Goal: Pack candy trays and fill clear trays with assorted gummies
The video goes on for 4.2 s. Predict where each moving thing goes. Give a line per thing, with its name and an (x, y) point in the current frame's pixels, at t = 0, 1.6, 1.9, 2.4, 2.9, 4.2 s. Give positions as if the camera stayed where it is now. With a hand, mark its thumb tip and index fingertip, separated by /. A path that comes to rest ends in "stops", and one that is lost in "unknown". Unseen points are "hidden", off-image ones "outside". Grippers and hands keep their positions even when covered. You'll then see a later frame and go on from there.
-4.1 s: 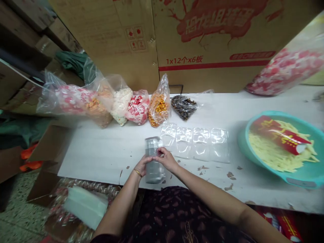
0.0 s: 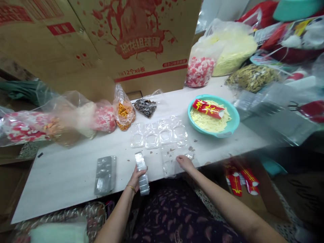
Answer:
stack of clear plastic trays: (142, 173) (133, 184) (121, 193) (141, 174) (144, 178) hidden
clear plastic tray: hidden (150, 179) (157, 174) (156, 163) (158, 160) (158, 160)
left hand: (146, 171)/(143, 163) (137, 180)/(137, 169) (124, 188)/(125, 186) (139, 170)/(142, 171) (139, 171)/(147, 172) unknown
right hand: (176, 159)/(174, 158) (150, 174)/(151, 175) (158, 171)/(158, 174) (161, 174)/(156, 169) (140, 174)/(140, 175) (135, 171)/(137, 173)

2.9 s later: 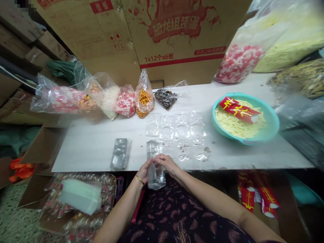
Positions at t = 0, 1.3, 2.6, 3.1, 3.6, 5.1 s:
stack of clear plastic trays: (155, 165) hidden (131, 157) (126, 156) (122, 155) (116, 165)
clear plastic tray: hidden (144, 156) (138, 150) stops
clear plastic tray: hidden hidden hidden (137, 143) (131, 130) (131, 130)
right hand: (153, 160)/(153, 162) (147, 157)/(148, 160) (129, 155)/(130, 155) (136, 143)/(137, 145) (128, 142)/(130, 141) (139, 157)/(139, 156)

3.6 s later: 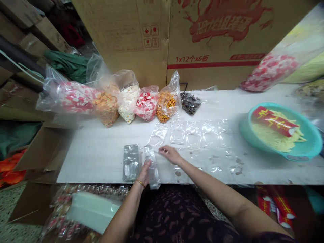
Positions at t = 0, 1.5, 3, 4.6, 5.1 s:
stack of clear plastic trays: (152, 167) (147, 179) (151, 178) (128, 169) (137, 168)
clear plastic tray: hidden (162, 167) (166, 160) (166, 160) (164, 164)
left hand: (151, 159)/(154, 157) (149, 172)/(150, 167) (144, 166)/(155, 166) (134, 169)/(127, 160) (143, 163)/(134, 155)
right hand: (160, 152)/(160, 151) (170, 169)/(168, 167) (147, 175)/(148, 174) (153, 169)/(152, 167) (161, 184)/(155, 181)

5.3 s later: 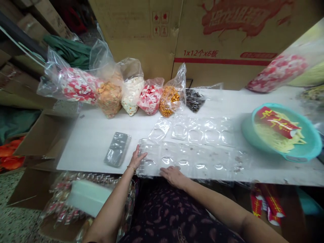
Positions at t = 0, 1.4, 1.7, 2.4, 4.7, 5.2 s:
stack of clear plastic trays: (140, 157) hidden hidden (128, 166) (159, 124) (153, 164)
bag of orange gummies: (171, 99) (173, 93) (174, 85) (175, 96) stops
clear plastic tray: (166, 157) (154, 165) stops
right hand: (165, 179)/(160, 176) (179, 64)/(177, 64) (178, 56)/(176, 56) (182, 73)/(179, 68) (173, 137)/(172, 133) (153, 162)/(152, 160)

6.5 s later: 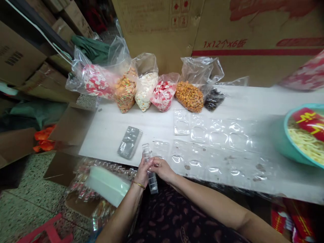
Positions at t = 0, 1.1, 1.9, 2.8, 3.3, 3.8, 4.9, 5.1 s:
stack of clear plastic trays: (150, 169) (141, 151) hidden hidden hidden hidden hidden hidden
stack of clear plastic trays: (130, 142) (130, 142) (130, 142) (130, 142) (133, 136) (127, 135) (116, 149) (116, 150)
left hand: (152, 159)/(150, 152) (145, 150)/(139, 145) (159, 158)/(146, 149) (156, 146)/(143, 139) (136, 144)/(120, 135) (132, 136)/(130, 131) (115, 146)/(116, 145) (117, 147)/(118, 146)
right hand: (147, 168)/(149, 169) (167, 141)/(166, 134) (179, 176)/(172, 169) (272, 187)/(287, 193) (255, 180)/(273, 179) (175, 156)/(172, 151) (148, 122)/(148, 123) (147, 126)/(146, 122)

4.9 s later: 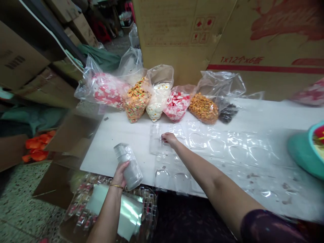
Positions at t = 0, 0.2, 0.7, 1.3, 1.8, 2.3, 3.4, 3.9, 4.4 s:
stack of clear plastic trays: (128, 166) (129, 167) (138, 165) (136, 166) (130, 165) (112, 176) (137, 178) (134, 183) (124, 177)
left hand: (128, 163)/(127, 161) (131, 164)/(130, 162) (136, 160)/(139, 159) (134, 159)/(138, 159) (134, 160)/(134, 156) (113, 172)/(114, 171) (134, 169)/(139, 166) (137, 178)/(138, 174) (128, 173)/(127, 167)
right hand: (162, 134)/(161, 135) (160, 139)/(159, 134) (135, 162)/(136, 161) (135, 161)/(134, 163) (131, 163)/(132, 163) (147, 135)/(146, 134) (133, 175)/(133, 172) (134, 184)/(135, 183) (149, 170)/(149, 172)

